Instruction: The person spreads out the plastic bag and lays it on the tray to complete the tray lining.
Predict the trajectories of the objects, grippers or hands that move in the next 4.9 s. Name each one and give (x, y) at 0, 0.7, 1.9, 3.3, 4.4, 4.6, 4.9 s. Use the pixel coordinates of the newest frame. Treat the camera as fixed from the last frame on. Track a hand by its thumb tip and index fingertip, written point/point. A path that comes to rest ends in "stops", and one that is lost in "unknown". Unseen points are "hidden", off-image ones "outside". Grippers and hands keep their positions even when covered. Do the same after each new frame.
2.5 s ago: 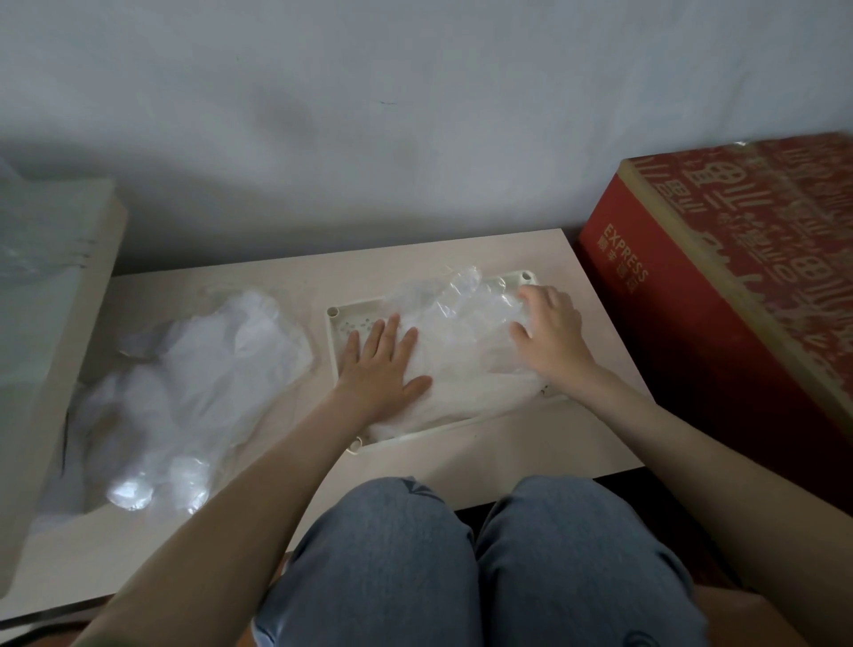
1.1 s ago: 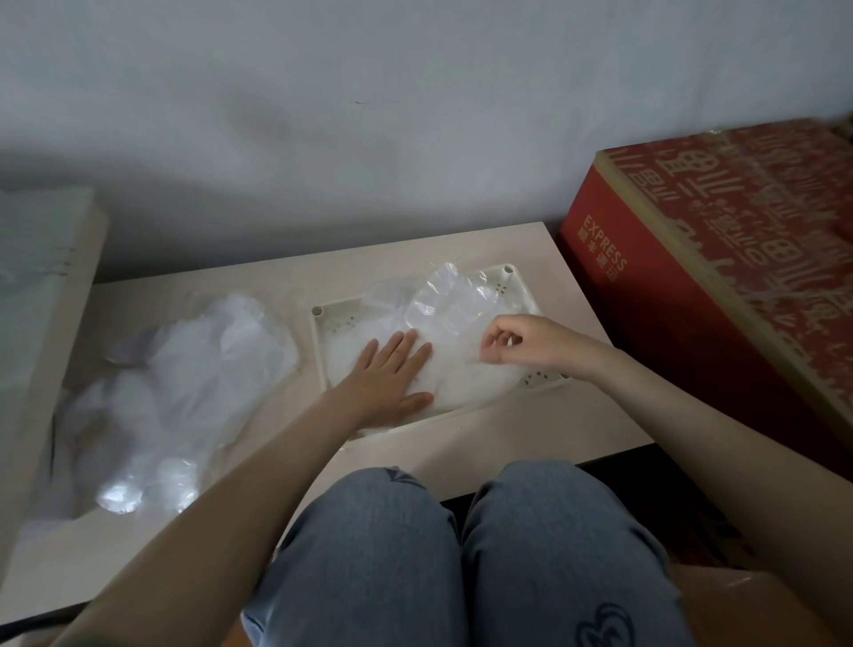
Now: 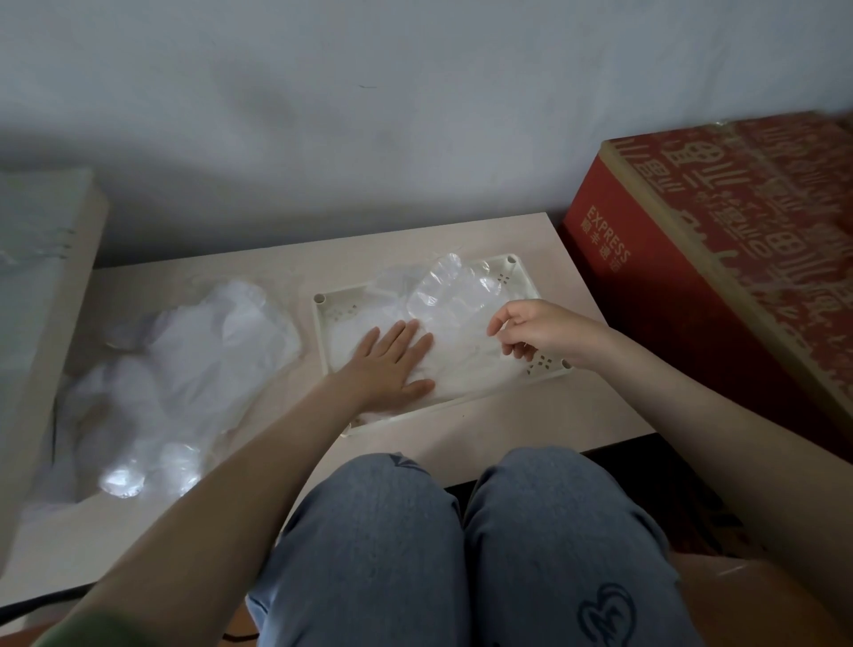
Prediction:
clear plastic glove: (445, 324) (436, 322) (432, 322) (424, 323) (435, 329) stops
left hand: (429, 378)/(430, 330) (430, 379)/(428, 329) (448, 385)/(428, 331) (447, 372)/(429, 325) (419, 337)/(420, 322) stops
right hand: (504, 337)/(491, 336) (456, 359)/(445, 346) (452, 327)/(454, 328) (465, 311)/(456, 314) (486, 302)/(488, 308) (474, 321)/(469, 310) (490, 321)/(487, 325)

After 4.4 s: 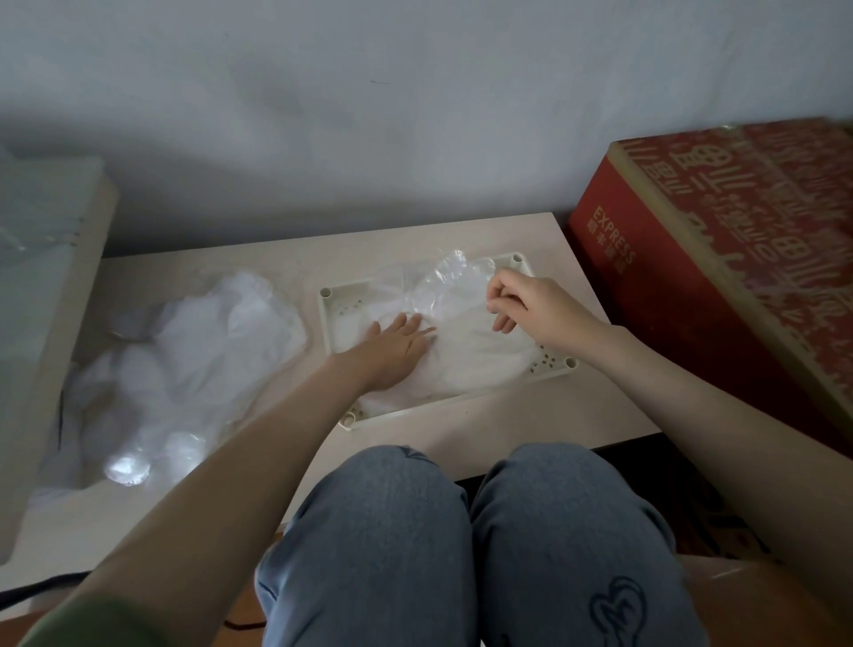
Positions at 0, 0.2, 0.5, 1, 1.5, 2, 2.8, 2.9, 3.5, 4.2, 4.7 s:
clear plastic glove: (446, 323) (446, 323) (450, 325) (458, 330) (452, 323) (451, 323) (451, 322) (449, 323) (384, 361) (384, 361) hidden
clear plastic glove: hidden hidden hidden hidden hidden hidden hidden hidden (218, 343) (317, 242) (406, 290)
left hand: (425, 334)/(426, 318) (424, 332)/(428, 318) (426, 334)/(435, 326) (424, 339)/(433, 326) (426, 369)/(427, 319) (426, 372)/(424, 316) (430, 364)/(419, 312) (424, 355)/(413, 309) (256, 358)/(246, 357) (290, 200)/(311, 182) (329, 251)/(366, 245)
right hand: (493, 299)/(494, 305) (480, 319)/(475, 307) (496, 319)/(492, 323) (509, 351)/(509, 359) (491, 331)/(493, 326) (482, 356)/(481, 355) (445, 368)/(442, 325) (452, 365)/(450, 327) (403, 320)/(386, 305) (374, 237)/(342, 277) (423, 274)/(402, 262)

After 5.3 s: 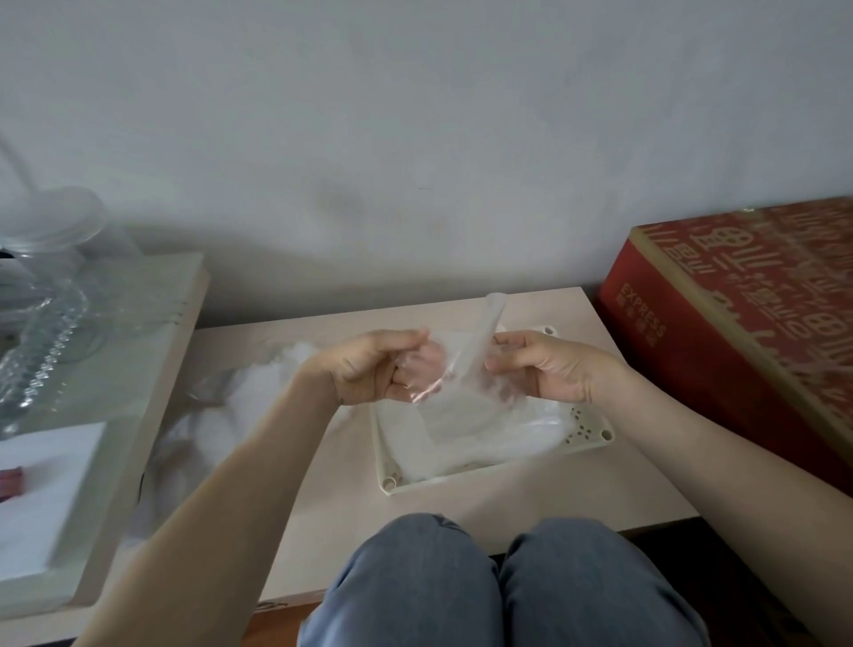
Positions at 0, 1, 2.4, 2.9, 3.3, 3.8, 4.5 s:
clear plastic glove: (467, 378) (473, 394) (466, 373) (467, 399) (465, 398) (468, 396) (476, 395)
left hand: (431, 322)/(442, 366) (425, 365)/(435, 376) (410, 364)/(422, 355) (393, 385)/(397, 384) (397, 395)/(395, 381) (402, 385)/(402, 374) (393, 382)/(391, 373)
right hand: (480, 370)/(468, 360) (517, 350)/(507, 333) (493, 390)/(497, 339) (523, 407)/(515, 374) (516, 385)/(517, 391) (520, 362)/(517, 358) (547, 346)/(543, 354)

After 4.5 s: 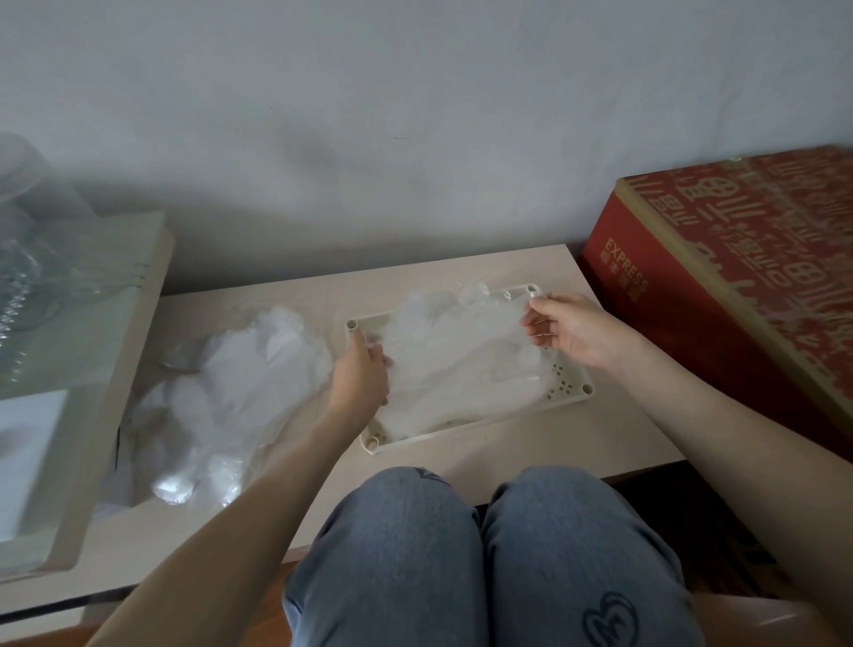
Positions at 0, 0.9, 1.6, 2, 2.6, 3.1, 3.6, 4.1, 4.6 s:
clear plastic glove: (457, 354) (503, 369) (476, 354) (439, 359) (449, 348) (454, 349) stops
left hand: (373, 343)/(371, 334) (401, 287)/(412, 278) (380, 305)/(397, 303) (368, 342)/(357, 321) (433, 379)/(415, 333) (436, 385)/(421, 338) stops
right hand: (529, 302)/(524, 310) (526, 304)/(526, 300) (539, 311)/(527, 317) (498, 361)/(492, 351) (493, 357)/(495, 366) (508, 356)/(504, 348) (514, 346)/(508, 331) (505, 339)/(509, 333) (519, 335)/(502, 328)

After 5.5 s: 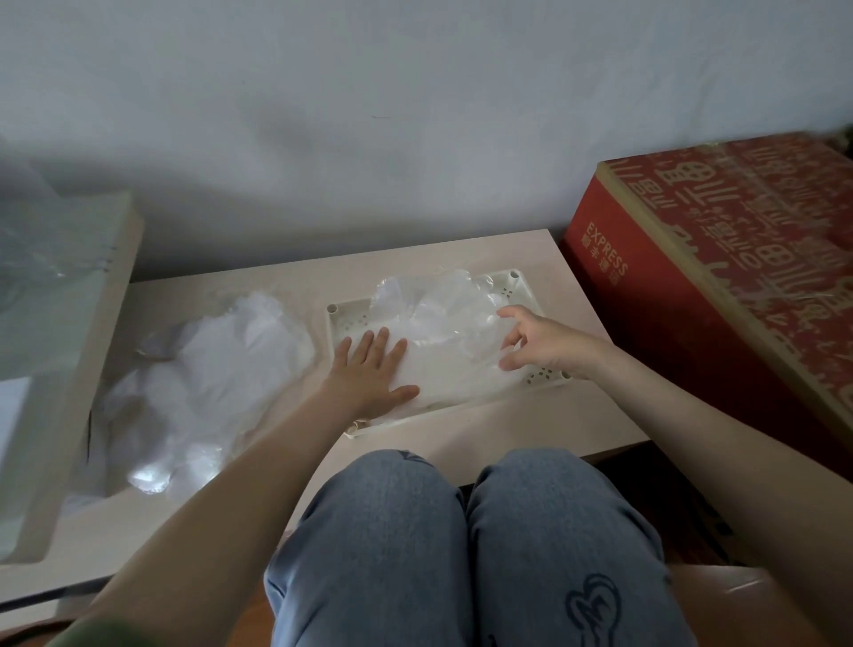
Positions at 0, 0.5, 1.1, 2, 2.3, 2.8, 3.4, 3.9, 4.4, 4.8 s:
clear plastic glove: (440, 339) (442, 337) (435, 337) (374, 368) (374, 368) (374, 368) hidden hidden hidden hidden
clear plastic glove: hidden hidden hidden (228, 369) (228, 355) (324, 255) (409, 310) (447, 324) (436, 345) (439, 345)
left hand: (413, 385)/(400, 336) (413, 388)/(402, 336) (413, 391)/(404, 337) (262, 383)/(262, 374) (265, 358)/(253, 365) (293, 215)/(300, 214) (365, 287)/(369, 276) (411, 284)/(415, 305) (383, 325)/(386, 336) (377, 338)/(381, 350)
right hand: (498, 366)/(495, 314) (532, 331)/(531, 308) (472, 367)/(468, 326) (405, 334)/(395, 297) (402, 342)/(392, 313) (386, 266)/(351, 302) (439, 293)/(438, 293) (461, 308)/(443, 299) (486, 300)/(479, 324) (499, 315)/(496, 321)

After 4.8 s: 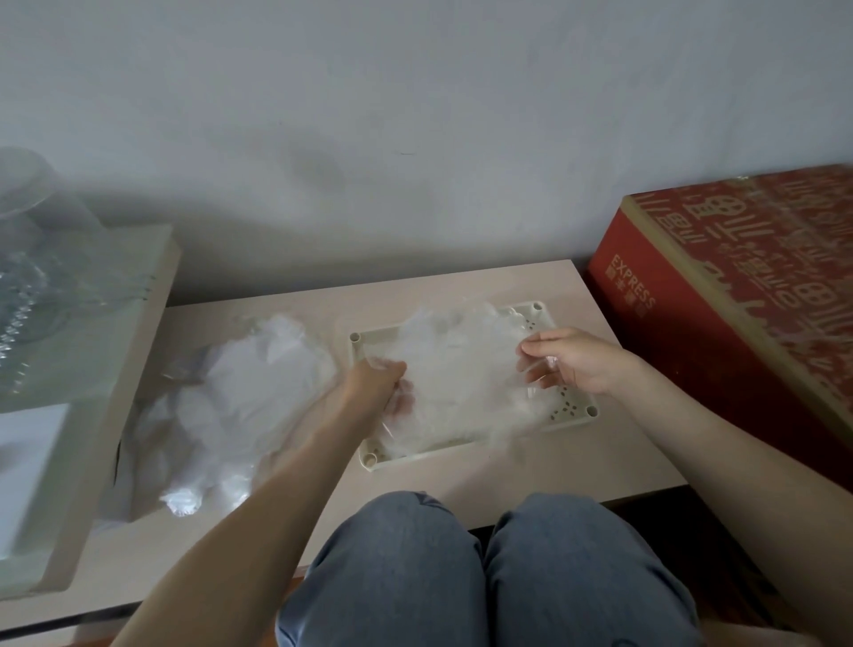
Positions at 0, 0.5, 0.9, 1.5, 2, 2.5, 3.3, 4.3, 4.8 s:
clear plastic glove: (461, 378) (458, 372) (469, 299) (457, 348) (457, 376) (463, 374) (450, 378) stops
left hand: (399, 368)/(403, 381) (404, 346)/(408, 345) (465, 263)/(471, 270) (409, 334)/(411, 340) (398, 359)/(393, 349) (444, 389)/(443, 359) (437, 403)/(428, 349) (433, 407)/(415, 383) (399, 405)/(436, 396)
right hand: (523, 349)/(520, 355) (496, 330)/(493, 338) (497, 313)/(456, 321) (508, 343)/(495, 345) (509, 370)/(512, 363) (504, 364)/(507, 371) (466, 407)/(457, 361) (463, 398)/(460, 354) (488, 361)/(485, 332)

